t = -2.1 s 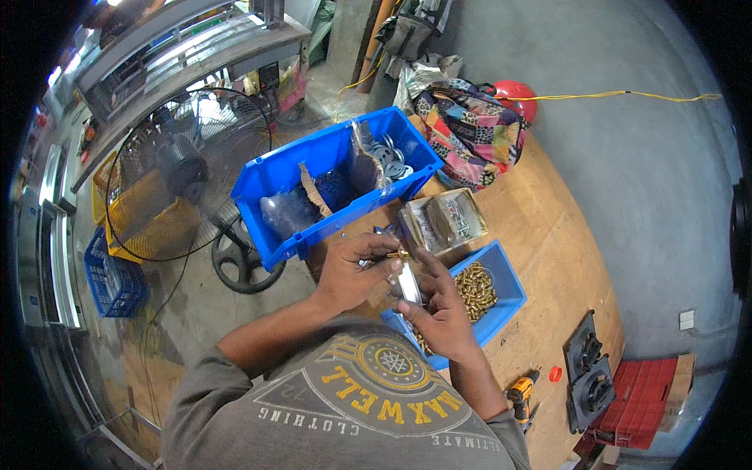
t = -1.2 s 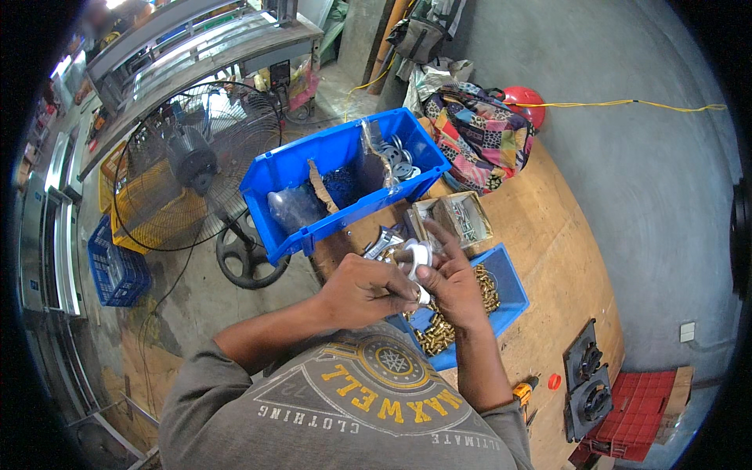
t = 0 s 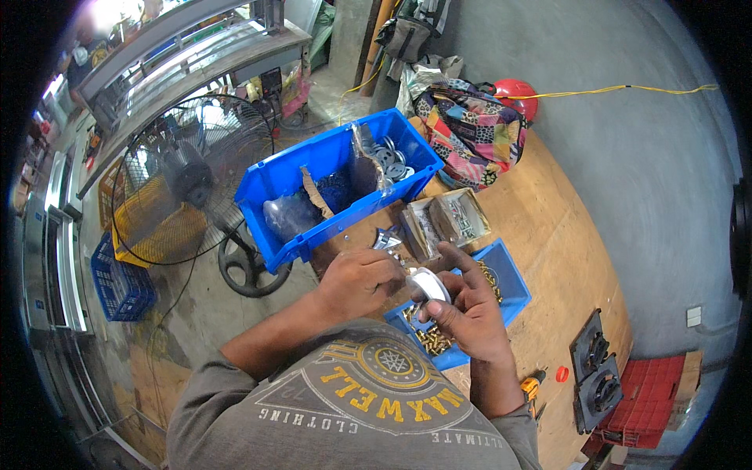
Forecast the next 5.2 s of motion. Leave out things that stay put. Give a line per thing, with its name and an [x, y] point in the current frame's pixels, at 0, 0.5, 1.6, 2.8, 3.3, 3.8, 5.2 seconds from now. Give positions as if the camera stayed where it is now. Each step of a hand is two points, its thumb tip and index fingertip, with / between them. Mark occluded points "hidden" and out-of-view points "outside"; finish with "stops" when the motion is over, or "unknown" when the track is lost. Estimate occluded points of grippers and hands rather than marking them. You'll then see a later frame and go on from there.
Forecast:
white thread seal tape roll: [430, 287] [426, 264] [393, 288] [399, 261] [412, 262] [417, 258] [474, 313]
small brass fitting: [407, 271] [410, 294] [389, 249] [390, 277] [387, 276] [395, 262] hidden
left hand: [394, 285]/[401, 277] [403, 302]/[398, 292] [382, 261]/[377, 253] [384, 286]/[378, 281] [383, 284]/[390, 265] [386, 261]/[387, 248] [425, 317]/[429, 310]
right hand: [426, 306]/[441, 244] [440, 268]/[439, 223] [387, 303]/[395, 258] [399, 281]/[396, 253] [396, 285]/[396, 277] [396, 270]/[399, 269] [462, 319]/[462, 313]

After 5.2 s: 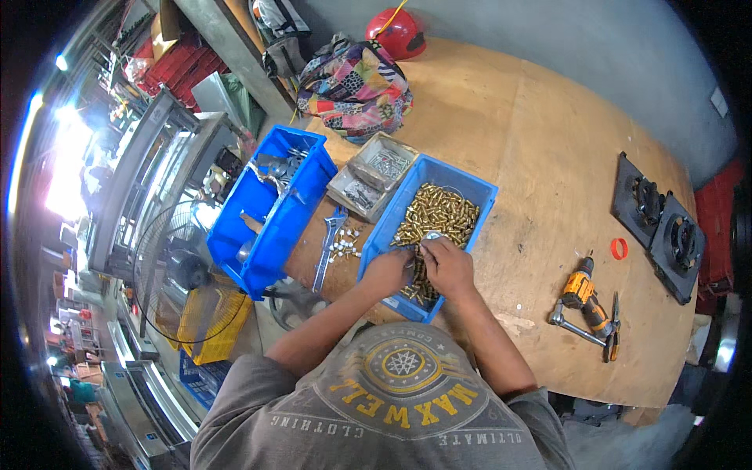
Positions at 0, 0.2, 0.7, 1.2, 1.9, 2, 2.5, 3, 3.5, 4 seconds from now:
white thread seal tape roll: [435, 237] [435, 233] [407, 248] [397, 251] [397, 247] [403, 248] [408, 233] [428, 220] [393, 249] [395, 259]
small brass fitting: hidden [407, 256] [393, 259] [391, 273] [391, 269] [391, 268] [389, 263] [387, 258] [381, 252] [377, 254]
left hand: [406, 266]/[409, 258] [405, 263]/[406, 252] [385, 259]/[389, 250] [388, 276]/[387, 268] [387, 269]/[385, 259] [392, 271]/[388, 256] [398, 263]/[395, 233] [384, 257]/[388, 243] [378, 256]/[384, 243] [376, 260]/[373, 247]
right hand: [423, 250]/[423, 244] [422, 247]/[423, 241] [409, 259]/[406, 255] [398, 267]/[393, 263] [390, 281]/[386, 261] [392, 280]/[390, 260] [395, 261]/[394, 247] [424, 257]/[422, 245] [390, 260]/[392, 253] [395, 278]/[390, 249]

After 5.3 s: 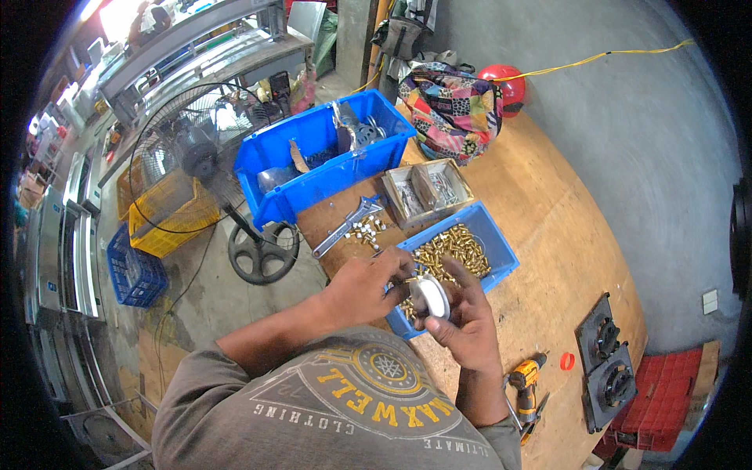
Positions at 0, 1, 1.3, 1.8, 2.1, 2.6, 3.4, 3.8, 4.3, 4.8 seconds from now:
white thread seal tape roll: [431, 297] [411, 315] [448, 290] [426, 268] [408, 295] [444, 298] [433, 270] [433, 273] [404, 270] [448, 292]
small brass fitting: [412, 280] [402, 258] [419, 275] [409, 293] [394, 263] [414, 275] [418, 284] [415, 281] [390, 274] hidden
left hand: [403, 290]/[405, 261] [396, 270]/[391, 256] [404, 297]/[413, 288] [398, 298]/[399, 286] [382, 273]/[379, 260] [402, 285]/[404, 277] [402, 292]/[407, 282] [401, 295]/[412, 276] [383, 268]/[379, 257] [365, 225]/[366, 212]
right hand: [425, 322]/[442, 261] [405, 334]/[429, 274] [450, 307]/[466, 237] [438, 267]/[434, 231] [401, 314]/[423, 257] [438, 322]/[454, 254] [414, 293]/[415, 272] [413, 294]/[415, 284] [390, 292]/[390, 285] [435, 301]/[432, 295]

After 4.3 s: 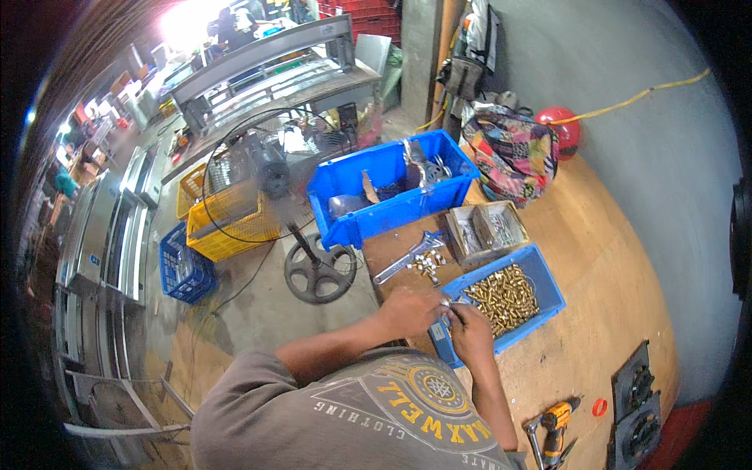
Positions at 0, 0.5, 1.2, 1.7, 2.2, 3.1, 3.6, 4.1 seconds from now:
white thread seal tape roll: [459, 302] [497, 326] [500, 341] [504, 329] [503, 319] [507, 320] [515, 322] [515, 322]
small brass fitting: hidden hidden hidden [478, 331] [471, 312] [487, 333] stops
left hand: [441, 298]/[438, 287] [426, 258]/[428, 246] [453, 313]/[451, 311] [473, 335]/[480, 323] [474, 322]/[475, 307] [483, 330]/[484, 327] [487, 337]/[488, 329] [479, 341]/[485, 326]
right hand: [444, 320]/[445, 315] [484, 334]/[482, 328] [491, 347]/[489, 343] [493, 336]/[492, 330] [489, 328]/[489, 320] [487, 339]/[485, 322] [502, 368]/[489, 323] [497, 360]/[495, 321]

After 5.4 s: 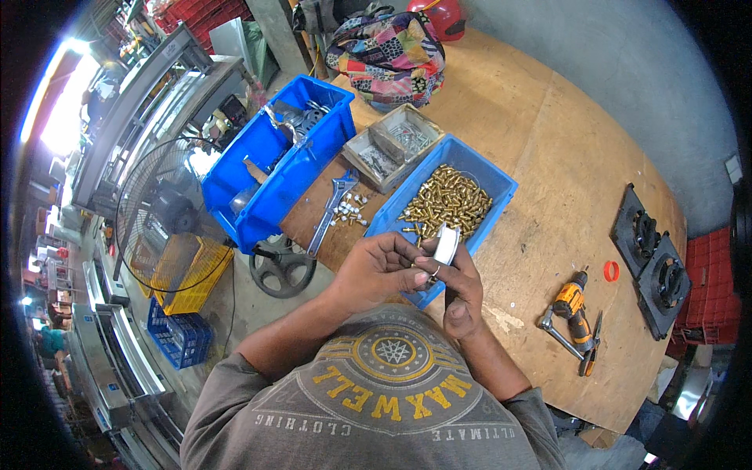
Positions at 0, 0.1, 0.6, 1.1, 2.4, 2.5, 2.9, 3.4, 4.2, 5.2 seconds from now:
white thread seal tape roll: [447, 246] [442, 245] [410, 267] [398, 252] [360, 233] [359, 232] [360, 198] [344, 245] [337, 187] [377, 218]
small brass fitting: [429, 276] [427, 275] [397, 247] [388, 235] [356, 210] [356, 213] [365, 243] [332, 194] [334, 222] [346, 231]
left hand: [421, 276]/[418, 259] [420, 276]/[416, 259] [398, 251]/[387, 245] [381, 246]/[378, 239] [350, 219]/[348, 211] [352, 223]/[350, 214] [357, 254]/[353, 243] [327, 206]/[323, 198] [326, 233]/[332, 229] [345, 237]/[352, 222]
right hand: [459, 311]/[420, 257] [455, 309]/[418, 257] [406, 286]/[412, 241] [390, 276]/[405, 216] [349, 248]/[379, 192] [349, 247]/[382, 185] [360, 181]/[378, 155] [333, 255]/[367, 196] [328, 228]/[327, 188] [356, 241]/[358, 235]

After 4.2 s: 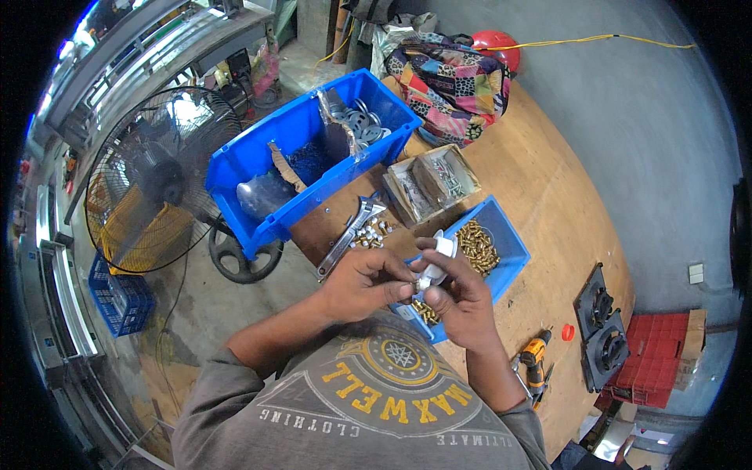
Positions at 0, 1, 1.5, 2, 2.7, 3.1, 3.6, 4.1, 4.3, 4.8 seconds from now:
white thread seal tape roll: [441, 253] [417, 262] [439, 251] [485, 274] [468, 265] [484, 275] [486, 285] [508, 297] [510, 304] [520, 323]
small brass fitting: [422, 283] [387, 269] [414, 246] hidden hidden hidden hidden hidden hidden hidden
small brass fitting: hidden hidden hidden hidden hidden hidden [461, 283] [484, 305] [492, 315] [493, 338]
left hand: [407, 291]/[407, 284] [389, 278]/[396, 262] [406, 244]/[404, 233] [378, 239]/[376, 226] [408, 302]/[407, 297] [412, 297]/[411, 293] [461, 283]/[466, 275] [479, 307]/[478, 301] [488, 312]/[487, 307] [496, 332]/[493, 318]
right hand: [422, 293]/[425, 247] [394, 282]/[394, 273] [419, 273]/[414, 267] [474, 285]/[472, 279] [458, 274]/[456, 269] [469, 282]/[470, 273] [478, 294]/[475, 285] [494, 313]/[492, 300] [493, 321]/[495, 307] [488, 351]/[509, 324]

